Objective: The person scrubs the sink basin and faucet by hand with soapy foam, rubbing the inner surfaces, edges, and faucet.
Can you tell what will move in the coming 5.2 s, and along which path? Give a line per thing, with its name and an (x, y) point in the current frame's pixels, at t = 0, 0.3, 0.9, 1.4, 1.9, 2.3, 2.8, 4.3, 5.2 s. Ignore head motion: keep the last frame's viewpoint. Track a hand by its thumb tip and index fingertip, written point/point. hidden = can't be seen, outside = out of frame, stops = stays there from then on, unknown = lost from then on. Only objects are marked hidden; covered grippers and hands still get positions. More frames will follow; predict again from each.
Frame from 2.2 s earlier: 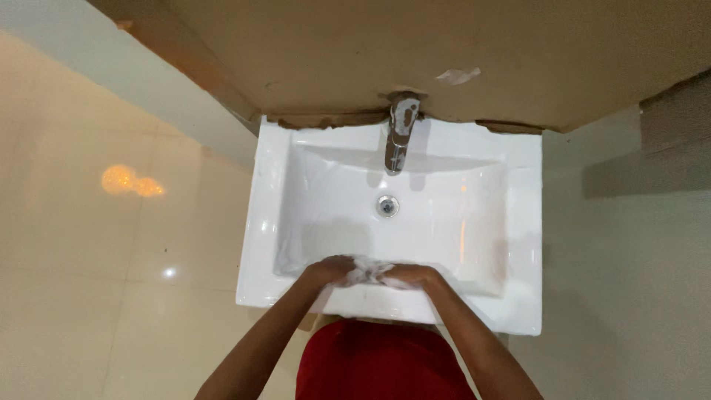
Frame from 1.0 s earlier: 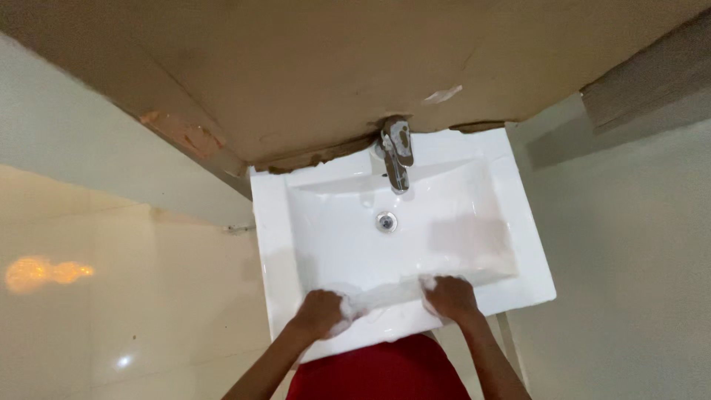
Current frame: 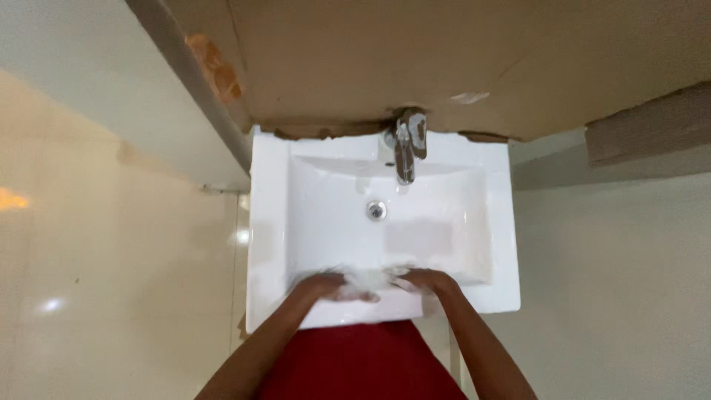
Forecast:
left hand: (358, 300)/(349, 280) (369, 313)/(366, 284) (365, 253)/(364, 220) (347, 278)/(338, 263) (339, 288)/(332, 282) (341, 284)/(334, 284) (340, 285)/(332, 283) (358, 294)/(343, 287) (360, 310)/(352, 306)
right hand: (397, 275)/(409, 268) (415, 293)/(416, 273) (387, 212)/(397, 196) (334, 221)/(338, 192) (345, 237)/(340, 206) (312, 250)/(313, 218) (307, 219)/(320, 195) (447, 286)/(440, 277) (423, 297)/(430, 288)

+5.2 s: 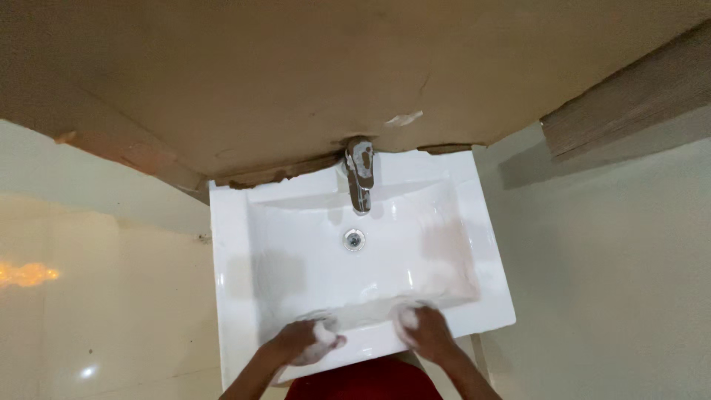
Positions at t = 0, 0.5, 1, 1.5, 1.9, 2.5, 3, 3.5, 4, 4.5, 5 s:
left hand: (333, 344)/(328, 339) (336, 338)/(335, 330) (359, 191)/(366, 197) (341, 219)/(342, 219) (356, 183)/(360, 185) (334, 188)/(341, 188) (347, 179)/(361, 173) (340, 175)/(350, 167) (350, 180)/(350, 170) (346, 187)/(362, 191) (343, 175)/(355, 172)
right hand: (407, 317)/(415, 306) (396, 320)/(393, 302) (372, 287)/(370, 284) (356, 176)/(347, 184) (383, 200)/(371, 218) (362, 187)/(355, 190) (379, 160)/(369, 164) (357, 189)/(352, 190) (349, 189)/(344, 200) (351, 143)/(359, 143) (354, 173)/(343, 173)

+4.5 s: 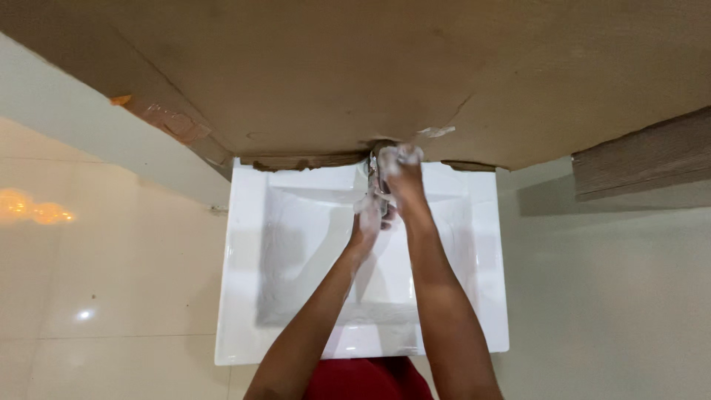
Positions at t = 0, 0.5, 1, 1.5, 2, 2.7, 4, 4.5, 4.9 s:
left hand: (373, 191)/(388, 199) (372, 179)/(384, 178) (388, 214)/(381, 188) (373, 211)/(369, 195) (380, 190)/(381, 192) (358, 177)/(364, 180) (296, 340)/(274, 344) (320, 340)/(301, 333) (328, 351)/(321, 330)
right hand: (390, 151)/(397, 151) (388, 182)/(376, 180) (389, 182)/(397, 169) (398, 182)/(383, 180) (390, 229)/(381, 232) (363, 206)/(358, 203) (355, 331)/(371, 334) (343, 323)/(350, 323) (373, 320)/(381, 320)

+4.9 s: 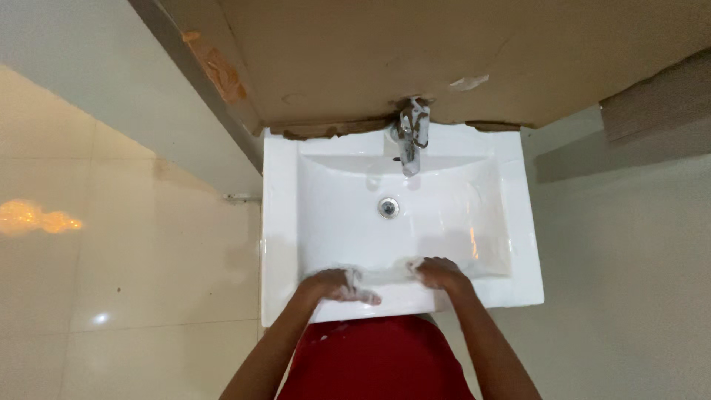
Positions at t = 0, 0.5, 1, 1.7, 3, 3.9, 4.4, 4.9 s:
left hand: (377, 293)/(365, 279) (439, 283)/(429, 255) (345, 240)/(342, 208) (343, 251)/(331, 235) (419, 233)/(407, 202) (376, 207)/(372, 178) (377, 275)/(367, 271) (358, 295)/(348, 288)
right hand: (409, 273)/(415, 274) (458, 284)/(467, 284) (457, 205)/(469, 175) (336, 222)/(339, 191) (477, 255)/(483, 266) (456, 261)/(464, 276) (428, 273)/(428, 276) (445, 280)/(426, 273)

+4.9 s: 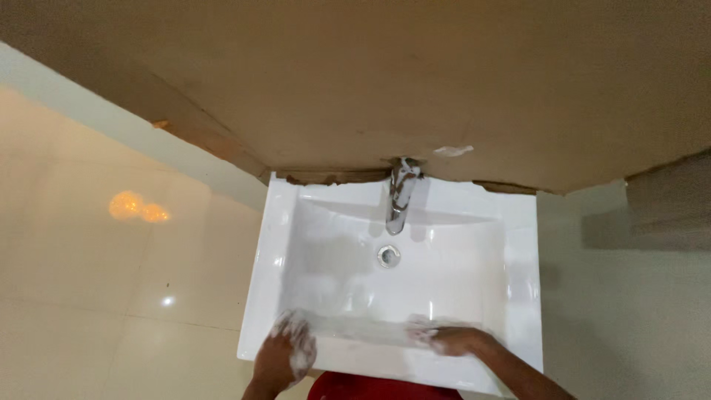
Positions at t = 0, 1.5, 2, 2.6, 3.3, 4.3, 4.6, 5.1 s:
left hand: (314, 339)/(307, 328) (330, 248)/(328, 221) (342, 305)/(350, 279) (325, 329)/(318, 315) (379, 336)/(368, 338) (342, 328)/(327, 314) (340, 324)/(327, 319) (338, 324)/(322, 318)
right hand: (416, 341)/(404, 328) (431, 335)/(439, 340) (421, 328)/(426, 330) (431, 330)/(444, 347) (409, 344)/(406, 344) (388, 337)/(379, 325) (364, 331)/(355, 316) (348, 328)/(334, 307)

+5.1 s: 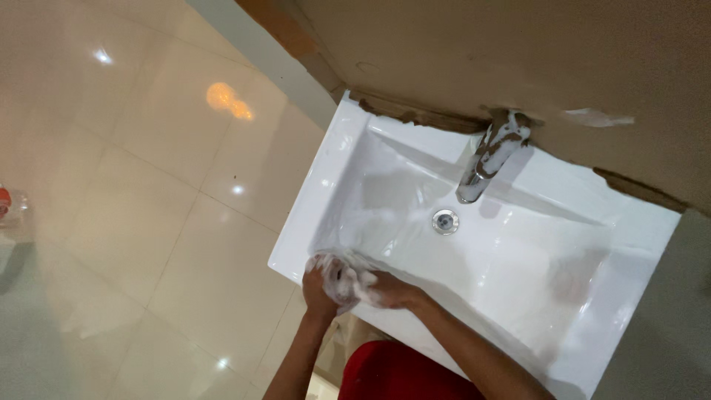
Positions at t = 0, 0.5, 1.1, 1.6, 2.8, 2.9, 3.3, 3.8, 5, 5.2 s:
left hand: (354, 280)/(340, 268) (341, 277)/(330, 269) (338, 277)/(328, 269) (335, 276)/(324, 268) (334, 268)/(325, 261) (332, 267)/(324, 260) (328, 262)/(319, 256) (331, 261)/(325, 257) (352, 151)/(347, 116) (347, 151)/(341, 117)
right hand: (363, 288)/(355, 262) (363, 281)/(360, 264) (373, 296)/(372, 281) (364, 300)/(367, 288) (381, 210)/(398, 211) (397, 213)/(414, 215) (392, 184)/(408, 193) (426, 190)/(438, 191) (474, 211)/(513, 196) (443, 212)/(477, 199)

